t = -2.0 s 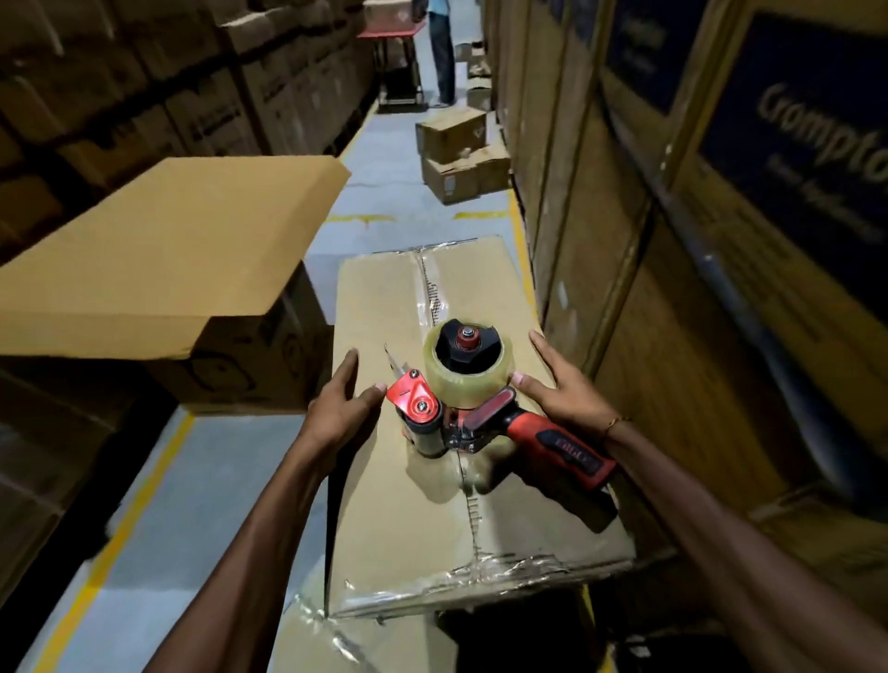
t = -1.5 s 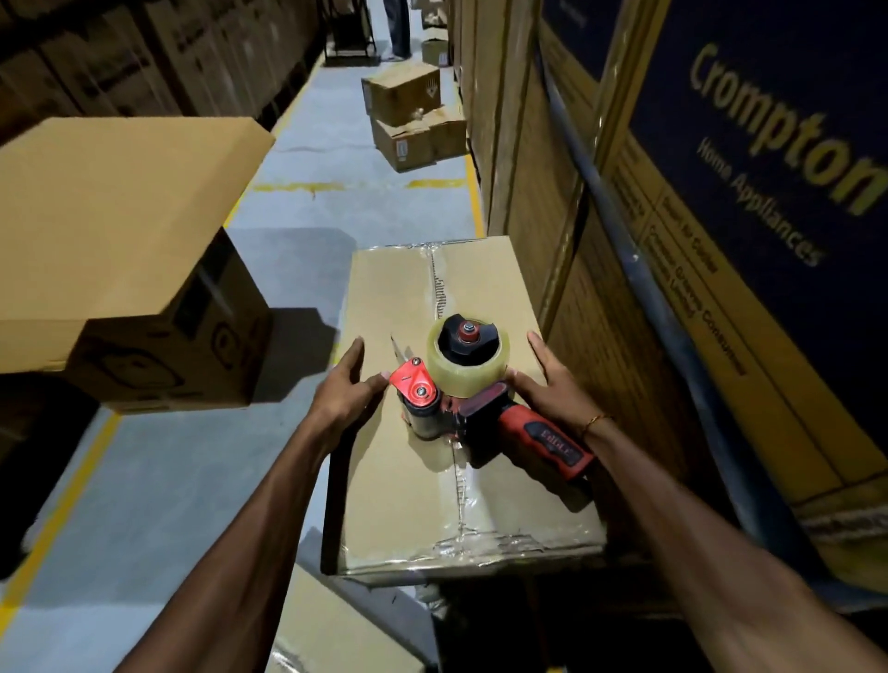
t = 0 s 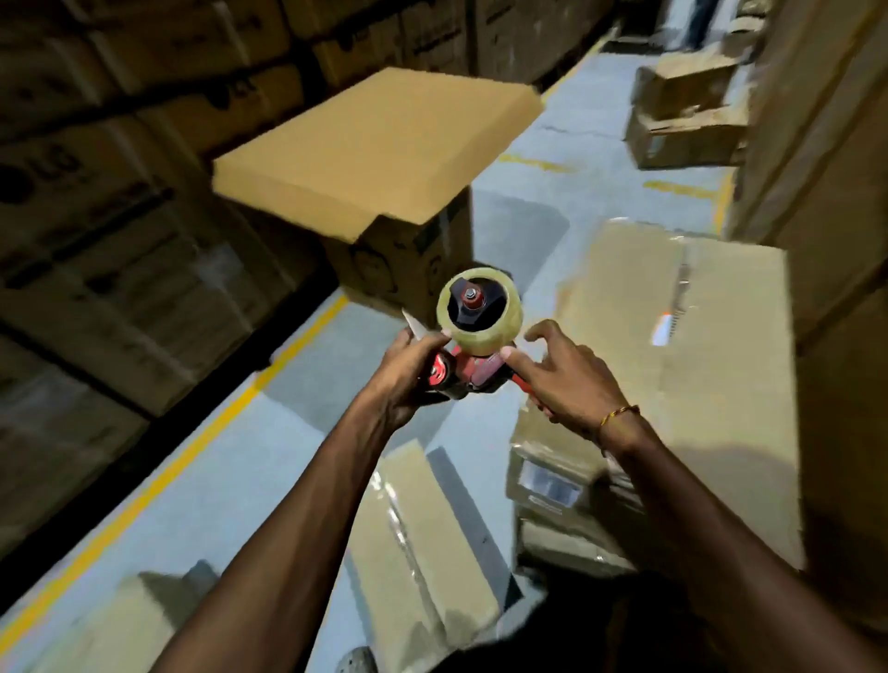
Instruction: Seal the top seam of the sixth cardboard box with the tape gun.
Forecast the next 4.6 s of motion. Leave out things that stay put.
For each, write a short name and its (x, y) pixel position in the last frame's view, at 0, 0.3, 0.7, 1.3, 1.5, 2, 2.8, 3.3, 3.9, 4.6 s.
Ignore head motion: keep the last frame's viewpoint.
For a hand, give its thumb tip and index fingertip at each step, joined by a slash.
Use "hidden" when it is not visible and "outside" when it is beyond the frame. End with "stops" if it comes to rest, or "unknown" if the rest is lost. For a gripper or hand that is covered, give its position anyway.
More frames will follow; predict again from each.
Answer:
red and black tape gun: (472, 347) (340, 409) (262, 520) (179, 672) outside outside (246, 604) (406, 608) (452, 582) (439, 538)
plain cardboard box with torn top seam: (118, 631) (118, 631) (118, 631) (118, 631) outside outside (194, 628) (352, 619) (399, 634) (409, 607)
left hand: (452, 333)/(442, 334) (305, 418)/(311, 405) (220, 515)/(238, 511) outside outside outside outside (313, 656)/(291, 666) (360, 655)/(331, 660) (337, 580)/(319, 575)
right hand: (503, 348)/(523, 347) (359, 451)/(363, 418) (273, 561)/(267, 534) outside outside outside (249, 642)/(257, 609) (405, 649)/(415, 617) (446, 621)/(456, 589) (436, 574)/(442, 546)

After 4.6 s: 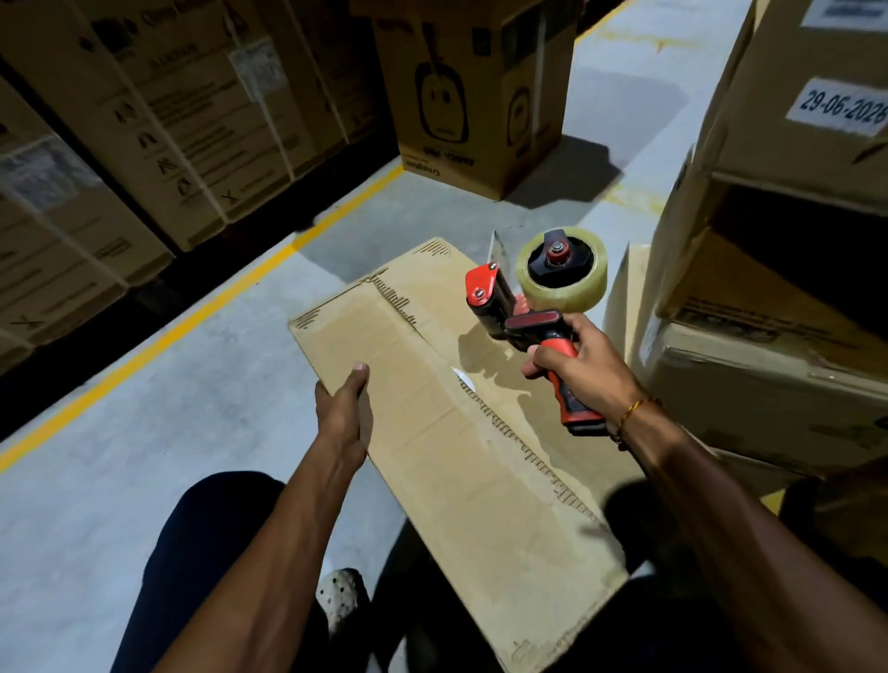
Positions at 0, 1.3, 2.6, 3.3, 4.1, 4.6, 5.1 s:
red and black tape gun: (538, 305) (498, 346) (362, 291) (394, 278) (424, 316) (416, 330) (416, 333)
plain cardboard box with torn top seam: (472, 423) (495, 456) (504, 458) stops
left hand: (370, 361)/(346, 369) (342, 415)/(314, 390) (340, 370)/(353, 357) (360, 342)/(366, 327) (338, 302)/(342, 310) (339, 309)/(345, 315) (339, 312)/(347, 318)
right hand: (529, 355)/(538, 327) (512, 412)/(515, 366) (408, 395)/(399, 315) (428, 352)/(419, 282) (452, 372)/(449, 322) (438, 386)/(441, 332) (443, 389)/(435, 342)

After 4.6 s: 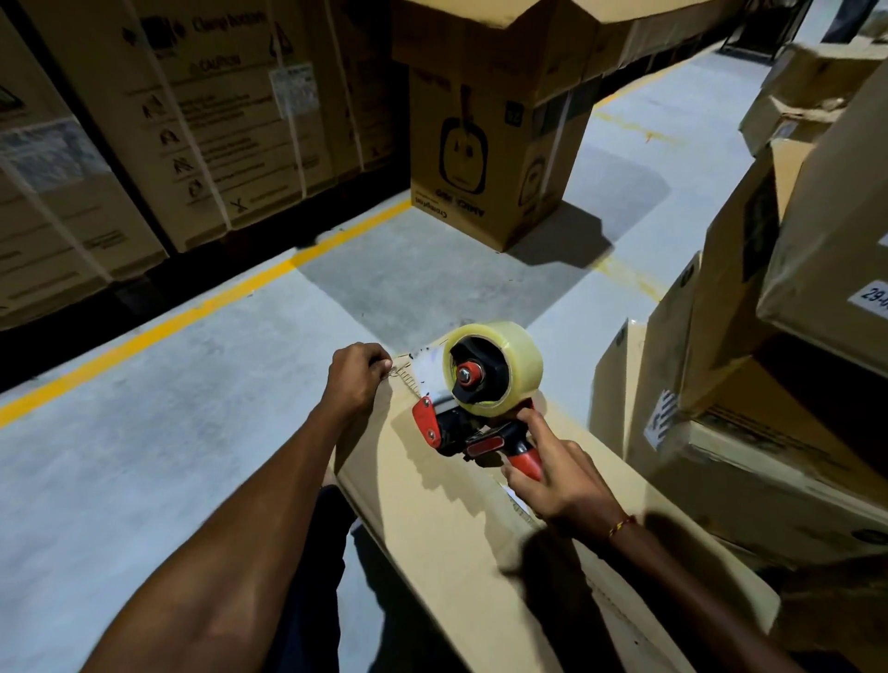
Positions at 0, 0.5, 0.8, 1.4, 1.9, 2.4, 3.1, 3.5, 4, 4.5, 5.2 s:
red and black tape gun: (481, 407) (479, 408) (478, 410) (474, 408) (438, 452) (444, 459) (444, 455) (508, 500) (502, 508) (517, 463) (503, 498)
plain cardboard box with torn top seam: (513, 520) (513, 520) (513, 520) (513, 520) (523, 546) (535, 569) (521, 562) (537, 566) (523, 552) (520, 542) (516, 549)
left hand: (383, 361)/(387, 367) (380, 363)/(384, 369) (377, 359)/(372, 360) (396, 385)/(398, 373) (380, 433)/(382, 401) (387, 458)/(393, 418) (390, 451)/(394, 409) (403, 449)/(395, 402) (443, 513)/(454, 469) (397, 457)/(386, 407) (409, 473)/(416, 426)
right hand: (502, 467)/(505, 413) (501, 467)/(499, 421) (500, 467)/(498, 417) (504, 466)/(499, 414) (487, 507)/(471, 441) (502, 513)/(482, 445) (518, 502)/(485, 436) (582, 561)/(554, 485) (574, 563)/(545, 487) (589, 532)/(565, 446) (578, 550)/(544, 481)

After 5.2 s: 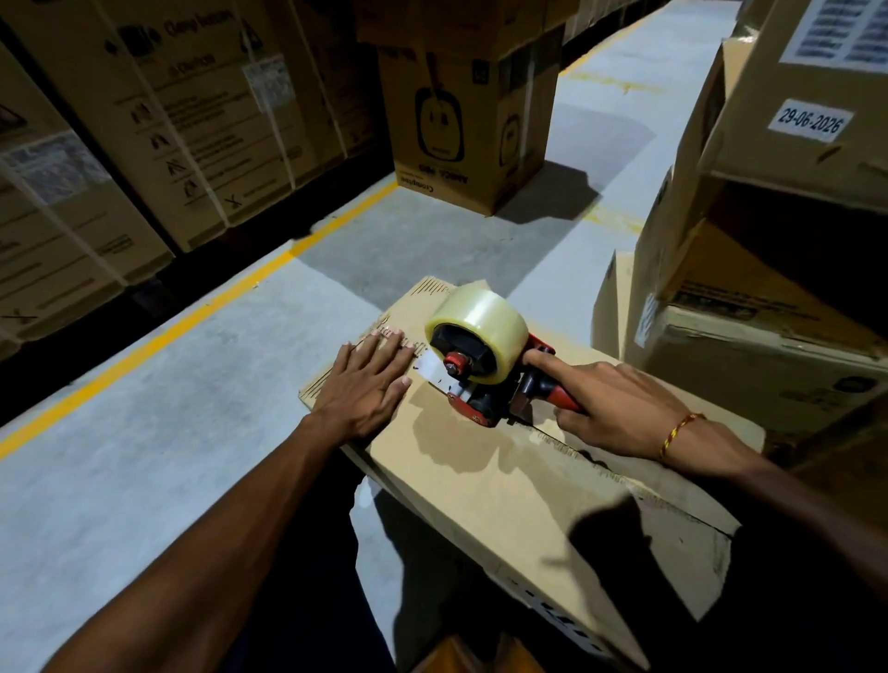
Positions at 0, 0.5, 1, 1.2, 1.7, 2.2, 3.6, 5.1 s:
red and black tape gun: (486, 368) (485, 360) (474, 341) (480, 352) (520, 377) (525, 384) (549, 387) (481, 366)
plain cardboard box with torn top seam: (520, 451) (516, 446) (500, 432) (503, 432) (501, 439) (504, 441) (501, 437) (443, 392)
left hand: (405, 374)/(410, 341) (418, 365)/(413, 331) (427, 352)/(414, 317) (423, 356)/(412, 320) (454, 384)/(458, 357) (457, 384)/(460, 348) (444, 364)/(430, 330) (430, 383)/(434, 369)
right hand: (558, 403)/(519, 346) (548, 397)/(516, 342) (534, 379)/(503, 338) (543, 386)/(512, 344) (585, 423)/(553, 365) (592, 425)/(557, 367) (620, 436)/(581, 370) (538, 405)/(510, 359)

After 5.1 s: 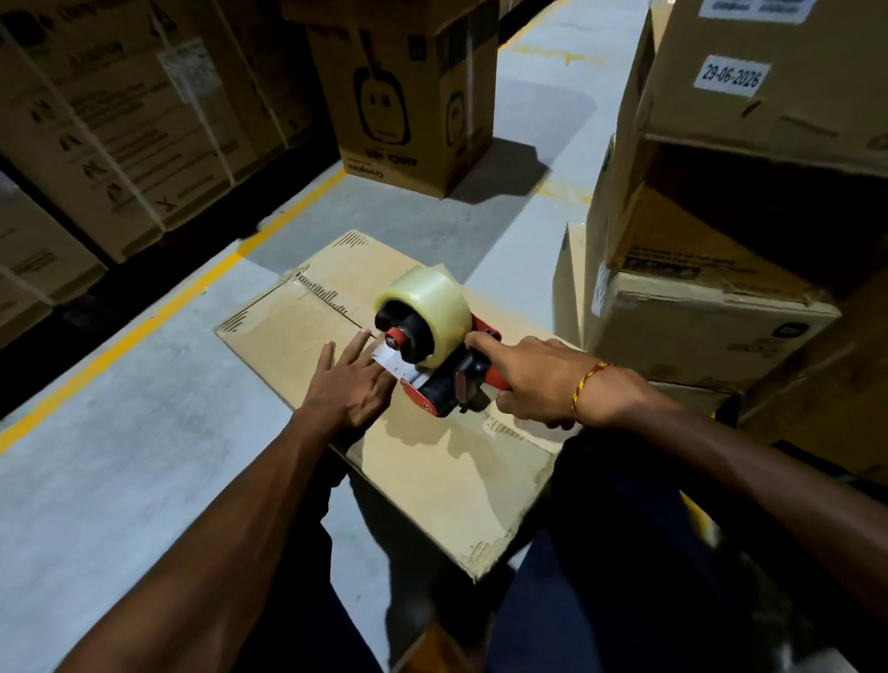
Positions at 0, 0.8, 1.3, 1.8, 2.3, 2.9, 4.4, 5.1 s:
red and black tape gun: (437, 351) (468, 368) (479, 380) (519, 395) (530, 407) (532, 402) (494, 345) (512, 359)
plain cardboard box with torn top seam: (402, 382) (404, 381) (402, 376) (420, 384) (417, 391) (412, 389) (391, 325) (393, 325)
left hand: (390, 374)/(394, 359) (412, 387)/(424, 365) (434, 405)/(440, 381) (445, 404)/(454, 369) (511, 481)/(479, 409) (544, 525)/(476, 409) (467, 399)/(457, 338) (482, 424)/(486, 359)
right hand: (498, 384)/(466, 341) (537, 404)/(499, 348) (549, 427)/(513, 363) (592, 430)/(549, 370) (599, 468)/(564, 399) (597, 456)/(562, 386) (559, 393)/(520, 337) (572, 415)/(542, 357)

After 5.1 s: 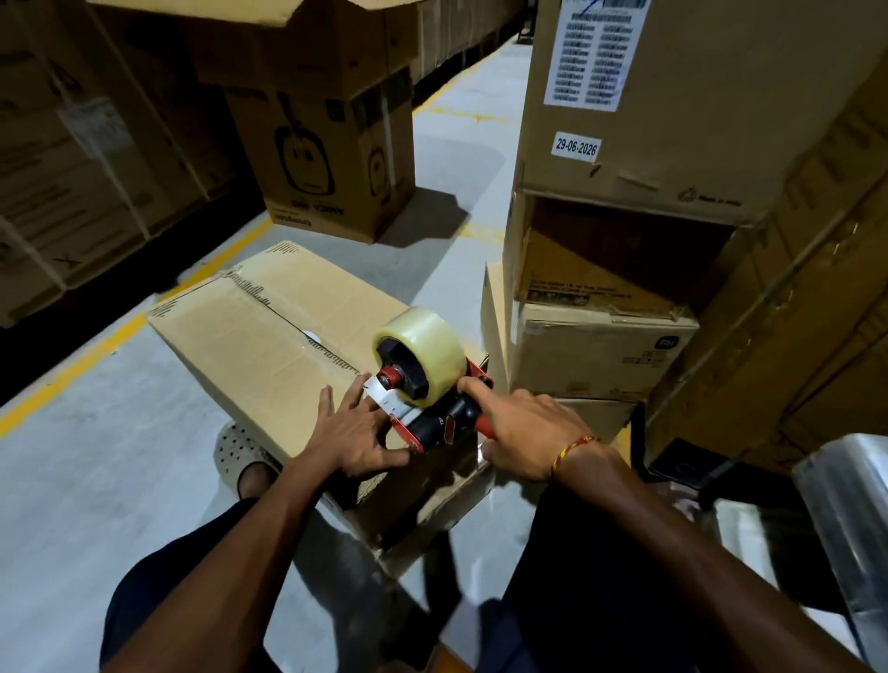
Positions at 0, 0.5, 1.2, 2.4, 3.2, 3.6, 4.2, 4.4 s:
red and black tape gun: (429, 389) (432, 395) (439, 410) (446, 419) (479, 351) (435, 338) (421, 310) (426, 309)
plain cardboard box with torn top seam: (316, 368) (314, 367) (316, 360) (310, 346) stops
left hand: (410, 454)/(412, 392) (408, 451)/(420, 407) (391, 439)/(401, 428) (439, 357)/(444, 356) (397, 466)/(381, 410) (382, 441)/(373, 411) (418, 419)/(394, 416) (427, 409)/(399, 398)
right hand: (486, 434)/(455, 384) (486, 448)/(457, 383) (491, 462)/(467, 396) (489, 468)/(463, 411) (508, 413)/(496, 351) (471, 396)/(454, 345) (453, 363)/(440, 322) (457, 365)/(443, 321)

